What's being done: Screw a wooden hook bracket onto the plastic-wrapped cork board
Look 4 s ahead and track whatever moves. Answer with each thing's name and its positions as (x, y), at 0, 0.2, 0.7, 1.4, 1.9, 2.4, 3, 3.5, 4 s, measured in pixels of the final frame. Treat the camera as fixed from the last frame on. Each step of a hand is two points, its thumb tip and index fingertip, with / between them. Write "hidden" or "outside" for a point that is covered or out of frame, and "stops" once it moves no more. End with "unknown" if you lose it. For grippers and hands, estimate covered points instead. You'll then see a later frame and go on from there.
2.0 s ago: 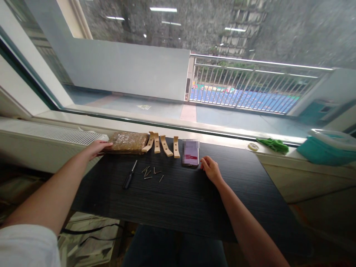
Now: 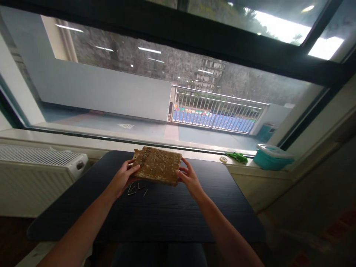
plastic-wrapped cork board: (157, 165) (161, 166) (171, 176) (174, 194) (173, 195) (173, 196) stops
left hand: (141, 165)/(137, 161) (144, 165)/(141, 162) (150, 179)/(149, 173) (155, 201)/(153, 192) (154, 204)/(153, 195) (153, 206)/(152, 196) (153, 207)/(152, 198) (148, 191)/(148, 189) (129, 165)/(128, 165)
right hand: (176, 171)/(181, 158) (180, 171)/(184, 160) (192, 177)/(191, 170) (194, 195)/(192, 187) (193, 197)/(191, 188) (193, 198)/(191, 189) (193, 198)/(191, 190) (195, 195)/(193, 190) (195, 194)/(194, 191)

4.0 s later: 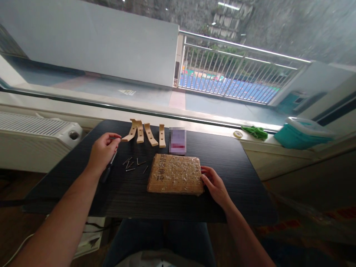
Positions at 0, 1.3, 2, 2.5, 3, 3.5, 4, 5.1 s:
wooden hook bracket: (132, 131) (132, 129) (127, 126) (124, 127) (120, 127) (120, 128) (122, 137) (140, 164)
left hand: (122, 139)/(122, 138) (126, 138)/(129, 136) (125, 137)/(125, 135) (122, 136)/(123, 135) (119, 134)/(120, 133) (117, 137)/(119, 135) (118, 150)/(121, 146) (132, 187)/(136, 181)
right hand: (201, 174)/(199, 169) (201, 175)/(200, 169) (201, 175)/(200, 169) (201, 175)/(200, 169) (202, 175)/(200, 169) (204, 175)/(200, 173) (206, 177)/(203, 176) (195, 169)/(194, 166)

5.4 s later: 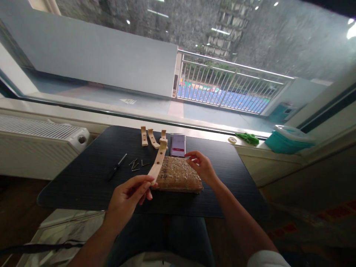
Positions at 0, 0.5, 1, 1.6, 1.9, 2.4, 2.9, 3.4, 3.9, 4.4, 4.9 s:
wooden hook bracket: (159, 161) (164, 168) (167, 170) (166, 171) (166, 171) (166, 173) stops
left hand: (151, 184)/(153, 180) (158, 189)/(161, 187) (162, 191)/(166, 190) (162, 192)/(169, 187) (158, 181)/(165, 176) (159, 177)/(165, 174) stops
right hand: (187, 160)/(185, 157) (174, 155)/(172, 147) (172, 155)/(169, 152) (169, 154)/(166, 152) (169, 155)/(166, 151) (170, 156)/(168, 153) stops

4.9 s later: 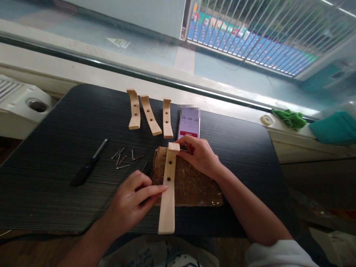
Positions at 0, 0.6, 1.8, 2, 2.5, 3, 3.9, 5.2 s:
left hand: (157, 189)/(166, 188) (157, 189)/(167, 187) (158, 189)/(168, 188) (158, 190)/(167, 188) (150, 191)/(162, 187) (132, 183)/(139, 177) (103, 174)/(112, 169) (116, 175)/(120, 172)
right hand: (177, 152)/(174, 147) (177, 152)/(174, 146) (176, 152)/(173, 145) (176, 152)/(173, 146) (178, 153)/(176, 143) (200, 161)/(197, 151) (218, 172)/(213, 164) (223, 180)/(215, 171)

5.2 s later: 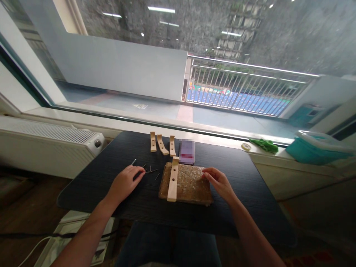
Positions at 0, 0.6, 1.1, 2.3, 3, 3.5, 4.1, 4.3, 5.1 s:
black-handled screwdriver: (127, 170) (127, 170) (127, 170) (127, 170) (125, 172) (128, 165) (177, 163) (180, 168) (187, 170)
metal screw: (148, 172) (164, 165) (166, 164) (147, 175) (146, 174) (146, 174) hidden hidden hidden
left hand: (145, 173)/(145, 174) (161, 163)/(161, 163) (165, 163)/(163, 163) (148, 171)/(148, 173) (127, 173)/(123, 175) (129, 166)/(127, 166) (174, 161)/(168, 165) (178, 164)/(173, 168) (181, 170)/(182, 164)
right hand: (204, 173)/(202, 173) (203, 171)/(202, 172) (200, 170)/(199, 170) (201, 171)/(200, 172) (202, 171)/(200, 172) (202, 171)/(201, 172) (200, 167)/(197, 163) (192, 168)/(189, 163) (188, 174)/(184, 167)

